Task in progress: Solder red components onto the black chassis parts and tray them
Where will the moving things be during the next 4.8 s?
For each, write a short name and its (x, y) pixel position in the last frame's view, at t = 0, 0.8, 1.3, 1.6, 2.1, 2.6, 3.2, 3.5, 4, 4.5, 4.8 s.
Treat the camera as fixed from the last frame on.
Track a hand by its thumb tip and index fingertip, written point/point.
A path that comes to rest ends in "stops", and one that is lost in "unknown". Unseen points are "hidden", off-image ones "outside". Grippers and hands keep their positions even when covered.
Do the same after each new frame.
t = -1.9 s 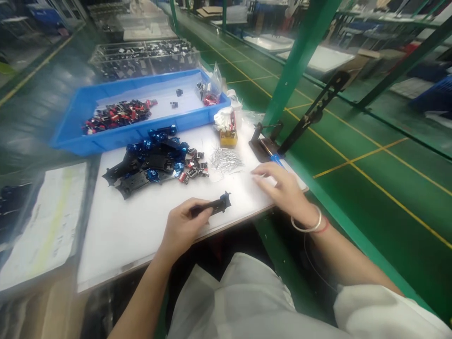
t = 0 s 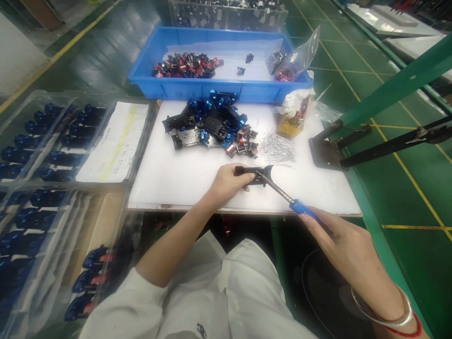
blue-handled soldering iron: (296, 204) (309, 181) (314, 181) (300, 178) (271, 144) (259, 145) (254, 160) (256, 156) (256, 161) (264, 163) (261, 161)
black chassis with blue ends: (254, 174) (270, 189) (276, 197) (262, 190) (233, 174) (231, 176) (221, 187) (223, 181) (235, 172) (240, 172) (239, 171)
left hand: (254, 176)/(254, 176) (260, 194)/(271, 195) (266, 212)/(279, 193) (260, 199)/(252, 179) (232, 182)/(224, 166) (229, 184)/(224, 168) (218, 188)/(217, 176) (220, 183)/(217, 171) (232, 180)/(229, 162) (240, 182)/(239, 160) (243, 178)/(237, 159)
right hand: (304, 217)/(298, 211) (301, 189)/(296, 200) (301, 190)/(298, 192) (285, 188)/(285, 190) (258, 160)/(260, 157) (250, 159)/(254, 161) (252, 171)/(248, 172) (248, 167)/(248, 169) (243, 170)/(243, 172) (248, 171)/(249, 174) (248, 169)/(248, 172)

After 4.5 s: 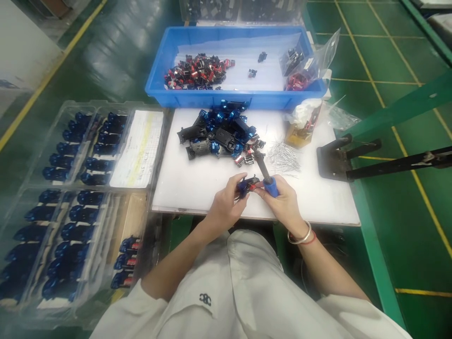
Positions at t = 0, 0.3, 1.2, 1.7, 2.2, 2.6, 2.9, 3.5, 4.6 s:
blue-handled soldering iron: (268, 182) (266, 180) (256, 178) (265, 179) (262, 169) (266, 164) (264, 160) (286, 201) (278, 210)
black chassis with blue ends: (247, 186) (247, 187) (245, 194) (235, 186) (233, 181) (238, 179) (240, 176) stops
left hand: (247, 196)/(247, 176) (250, 195)/(245, 174) (250, 202)/(247, 197) (242, 189)/(235, 186) (238, 178)/(236, 178) (241, 179)/(238, 172) (243, 177)/(242, 170) stops
right hand: (254, 187)/(255, 187) (254, 186)/(255, 186) (244, 198)/(246, 195) (250, 194)/(244, 187) (248, 176)/(244, 176) (251, 173)/(249, 173) (252, 170)/(251, 172) (288, 209)/(284, 204) (283, 216)/(278, 211)

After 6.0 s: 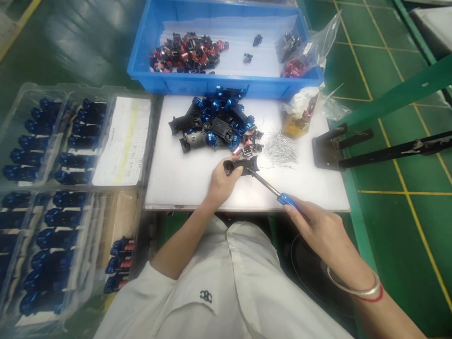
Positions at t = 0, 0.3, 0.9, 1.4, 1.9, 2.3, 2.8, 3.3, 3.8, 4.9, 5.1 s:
blue-handled soldering iron: (282, 198) (282, 198) (301, 184) (280, 155) (288, 154) (272, 165) (258, 181) (257, 181) (256, 181) (288, 177) (287, 177)
black chassis with blue ends: (241, 166) (241, 166) (241, 167) (252, 180) (257, 179) (240, 175) (171, 203) (129, 232) (135, 237) (124, 233) (124, 233)
small red and black component: hidden hidden hidden (256, 178) (260, 176) (243, 175) (171, 204) (133, 233) (138, 238) (129, 233) (129, 233)
left hand: (240, 168)/(239, 159) (240, 168)/(239, 159) (239, 168)/(238, 159) (251, 185)/(255, 170) (254, 194)/(260, 168) (232, 184)/(225, 173) (160, 200)/(162, 190) (121, 234)/(113, 224) (125, 240)/(125, 230) (196, 154)/(190, 136) (191, 145)/(189, 130)
right hand: (289, 208)/(283, 197) (288, 207)/(281, 198) (302, 192)/(295, 192) (270, 161)/(272, 175) (271, 167)/(268, 165) (255, 176)/(258, 170) (245, 191)/(249, 180) (246, 192)/(249, 183) (246, 192)/(248, 181) (278, 183)/(276, 182) (277, 180)/(274, 181)

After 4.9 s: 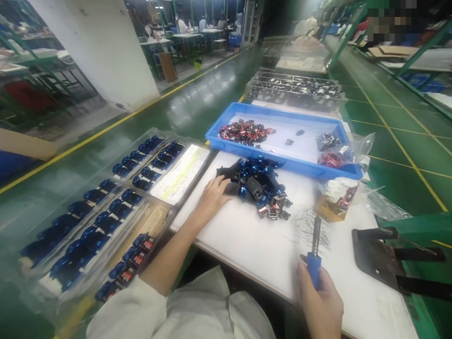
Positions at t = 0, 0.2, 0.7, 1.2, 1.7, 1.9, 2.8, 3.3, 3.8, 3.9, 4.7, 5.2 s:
blue-handled soldering iron: (314, 259) (312, 259) (312, 255) (332, 269) (404, 322) (404, 303) (386, 281) stops
black chassis with blue ends: hidden hidden (231, 186) (235, 189) (252, 199) (259, 207) (281, 242) (280, 241) (278, 243) (276, 241) (262, 226) (262, 225)
small red and black component: hidden hidden hidden hidden hidden hidden hidden hidden hidden hidden (290, 212) (278, 207)
left hand: (229, 197)/(230, 182) (228, 189)/(231, 178) (229, 175)/(233, 166) (235, 181)/(240, 183) (262, 203)/(253, 195) (267, 216)/(256, 205) (278, 251)/(276, 235) (279, 249)/(275, 238) (282, 249)/(273, 237) (280, 246)/(270, 235) (264, 230)/(257, 218) (263, 229)/(255, 211)
right hand: (302, 261)/(301, 261) (300, 257)/(298, 258) (301, 256)/(298, 257) (316, 275)/(318, 274) (395, 332)/(392, 326) (396, 312)/(400, 306) (284, 241)/(284, 242) (282, 241)/(281, 239) (304, 252)/(299, 248) (315, 256)/(310, 253) (292, 230)/(288, 229) (275, 215)/(271, 212)

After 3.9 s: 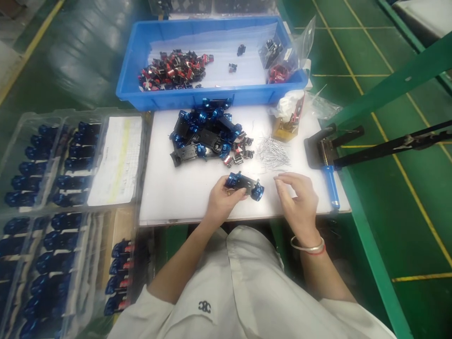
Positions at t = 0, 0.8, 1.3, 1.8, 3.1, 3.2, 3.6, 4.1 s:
black chassis with blue ends: (245, 186) (229, 178) (228, 178) (226, 176) (229, 178) (229, 179) (232, 182) (234, 184)
small red and black component: hidden (249, 153) (238, 153) (259, 180) (260, 186) stops
left hand: (249, 189)/(239, 182) (231, 182)/(223, 174) (230, 182)/(219, 167) (227, 182)/(215, 167) (232, 182)/(217, 167) (233, 183)/(217, 166) (232, 187)/(220, 170) (233, 192)/(223, 173)
right hand: (278, 182)/(274, 181) (256, 169)/(252, 170) (237, 162)/(234, 161) (260, 179)/(260, 183) (278, 188)/(277, 184) (283, 194)/(281, 193) (289, 204)/(285, 203) (288, 205)/(279, 201)

